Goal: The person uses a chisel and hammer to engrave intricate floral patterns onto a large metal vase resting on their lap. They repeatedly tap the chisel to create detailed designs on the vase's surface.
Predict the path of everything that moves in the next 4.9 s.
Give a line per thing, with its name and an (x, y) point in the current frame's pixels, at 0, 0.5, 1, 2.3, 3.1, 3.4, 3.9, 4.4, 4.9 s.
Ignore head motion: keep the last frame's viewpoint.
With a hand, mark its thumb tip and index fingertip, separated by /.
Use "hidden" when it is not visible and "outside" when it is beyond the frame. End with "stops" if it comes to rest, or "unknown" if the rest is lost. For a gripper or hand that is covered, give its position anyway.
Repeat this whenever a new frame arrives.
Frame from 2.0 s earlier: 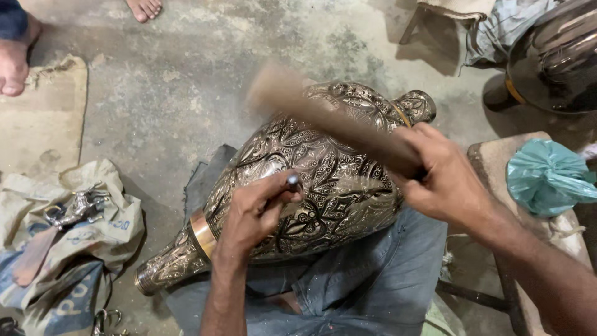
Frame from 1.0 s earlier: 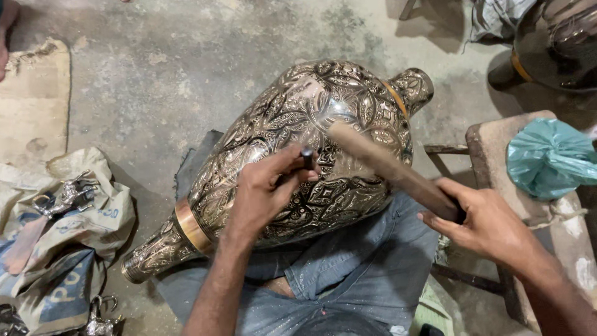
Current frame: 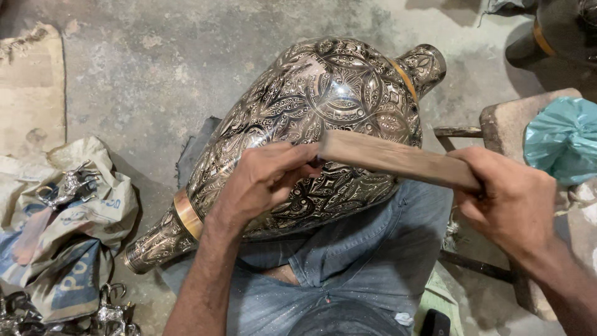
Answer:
wooden mallet stick: (403, 161) (415, 172) (393, 138) (344, 138) (413, 153) (412, 167) (423, 155) (469, 193) (411, 98)
small metal chisel: (315, 162) (324, 169) (319, 149) hidden (327, 157) (324, 162) (251, 130) (286, 121) (315, 121)
left hand: (304, 168)/(323, 149) (318, 172)/(334, 157) (317, 158)/(325, 134) (313, 157)/(327, 145) (302, 169)/(329, 149) (311, 165)/(334, 146) (268, 135)/(268, 130) (301, 137)/(294, 114) (311, 136)/(314, 102)
right hand: (465, 182)/(454, 161) (487, 208)/(476, 175) (430, 182)/(436, 157) (426, 151)/(415, 138) (462, 164)/(459, 143) (481, 178)/(474, 156) (469, 192)/(468, 167) (412, 217)/(420, 212) (455, 136)/(456, 119)

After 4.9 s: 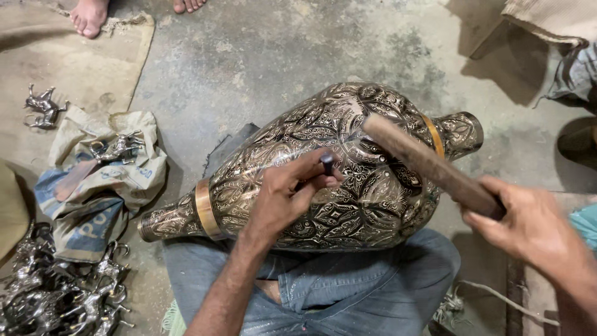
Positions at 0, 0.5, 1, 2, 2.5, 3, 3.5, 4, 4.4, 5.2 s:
wooden mallet stick: (433, 168) (384, 155) (357, 150) (384, 169) (416, 154) (426, 167) (392, 180) (442, 171) (505, 171) (447, 205)
small metal chisel: (327, 164) (330, 169) (328, 170) (335, 170) (339, 170) (340, 173) (340, 176) (341, 179) (336, 179) (343, 144)
left hand: (321, 176)/(331, 146) (322, 171)/(331, 163) (324, 173)/(329, 167) (328, 179)/(336, 171) (315, 171)/(340, 164) (323, 178)/(341, 165) (326, 179)/(341, 173) (321, 182)/(339, 171) (318, 177)/(338, 171) (340, 165)/(348, 144)
right hand: (468, 219)/(474, 202) (461, 174)/(458, 165) (445, 164)/(427, 155) (461, 189)/(450, 166) (447, 198)/(444, 168) (435, 193)/(439, 169) (449, 209)/(446, 186) (431, 213)/(438, 194) (419, 202)/(426, 197) (439, 269)/(451, 248)

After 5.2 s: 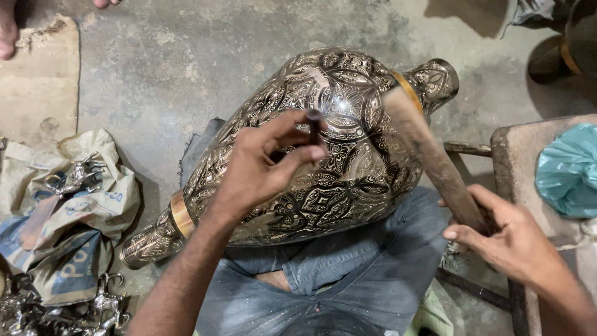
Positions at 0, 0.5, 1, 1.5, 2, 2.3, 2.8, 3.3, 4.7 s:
wooden mallet stick: (437, 163) (440, 180) (528, 162) (434, 173) (440, 181) (426, 167) (457, 169) (417, 174) (567, 168)
small metal chisel: (314, 125) (363, 169) (367, 167) (363, 171) (364, 173) (364, 172) (366, 173) hidden (374, 173)
left hand: (316, 149)/(320, 125) (333, 172)/(366, 160) (346, 172)/(368, 158) (341, 169)/(367, 158) (340, 171)/(368, 170) (347, 180)/(368, 165) (340, 178)/(366, 165) (344, 170)/(369, 171) (345, 178)/(373, 166)
right hand: (439, 231)/(447, 205) (454, 235)/(465, 214) (450, 221)/(456, 212) (470, 206)/(473, 192) (483, 223)/(484, 199) (465, 218)/(468, 199) (466, 208)/(463, 174) (472, 212)/(474, 189) (490, 206)/(501, 206)

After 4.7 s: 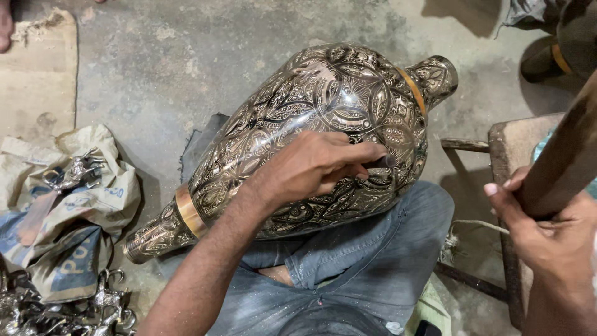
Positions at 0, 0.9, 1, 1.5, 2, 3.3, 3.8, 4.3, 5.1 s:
wooden mallet stick: (564, 154) (470, 181) (463, 174) (431, 185) (450, 184) (412, 179) (518, 165) (442, 189) (493, 204)
small metal chisel: (382, 161) (345, 131) (356, 133) (374, 173) (376, 169) hidden (375, 170) stops
left hand: (354, 166)/(382, 154) (340, 153)/(346, 127) (349, 157)/(359, 132) (346, 164)/(376, 163) (351, 167)/(380, 164) (355, 171)/(356, 171) (351, 169)/(371, 165) (356, 174)/(380, 170) (352, 172)/(366, 168)
right hand: (491, 191)/(503, 191) (435, 233)/(442, 222) (440, 234)/(443, 216) (430, 241)/(445, 225) (435, 224)/(453, 207) (430, 199)/(438, 198) (427, 196)/(444, 192) (422, 206)/(431, 200) (441, 205)/(451, 207)

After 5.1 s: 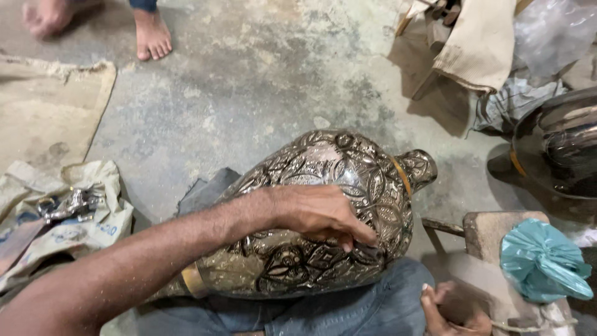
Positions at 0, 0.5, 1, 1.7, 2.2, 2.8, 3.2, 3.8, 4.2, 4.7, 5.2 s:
wooden mallet stick: (471, 294) (418, 263) (408, 250) (440, 258) (412, 256) (443, 265) (433, 263) (432, 272) (435, 267) (493, 273) (403, 264)
small metal chisel: (371, 249) (359, 224) (362, 237) (360, 236) (361, 238) stops
left hand: (351, 248)/(363, 245) (342, 228)/(367, 217) (329, 240)/(364, 231) (334, 235)/(363, 232) (341, 241)/(365, 232) (343, 242)/(365, 233) (343, 241)/(367, 233) (343, 244)/(364, 239) (341, 244)/(367, 235) stops
right hand: (425, 288)/(434, 291) (406, 314)/(420, 295) (416, 302)/(427, 273) (417, 287)/(428, 276) (412, 284)/(423, 273) (415, 294)/(422, 282) (408, 288)/(418, 274) (402, 288)/(417, 272) (410, 279)/(423, 273) (410, 291)/(425, 294) (409, 293)/(419, 285)

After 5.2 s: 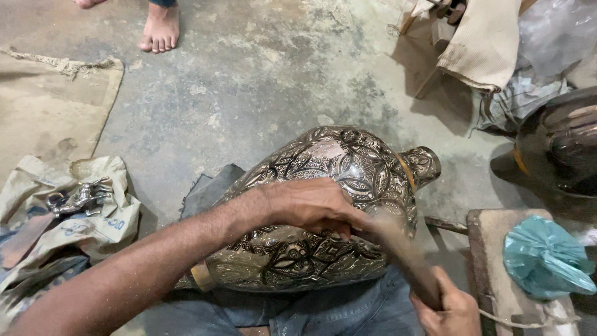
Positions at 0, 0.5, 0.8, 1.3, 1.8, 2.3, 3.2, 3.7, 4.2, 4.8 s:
wooden mallet stick: (409, 259) (401, 255) (420, 261) (418, 251) (422, 263) (414, 299) hidden hidden hidden hidden
small metal chisel: (368, 236) (368, 236) (368, 235) (370, 232) (298, 149) (76, 293) (112, 286) (120, 273) stops
left hand: (347, 236)/(378, 230) (351, 233)/(364, 229) (349, 232)/(374, 232) (351, 234)/(377, 230) (294, 163)/(304, 141) (76, 283)/(61, 282) (56, 286)/(78, 275) (63, 276)/(100, 263) (57, 289)/(98, 273) (68, 269)/(105, 260)
right hand: (415, 288)/(425, 281) (409, 285)/(419, 278) (417, 289)/(430, 279) (411, 293)/(420, 285) (406, 299)/(412, 279) (386, 309)/(393, 304) (474, 174)/(475, 168) (457, 143)/(442, 138) (462, 141)/(447, 134) (454, 147)/(445, 139)

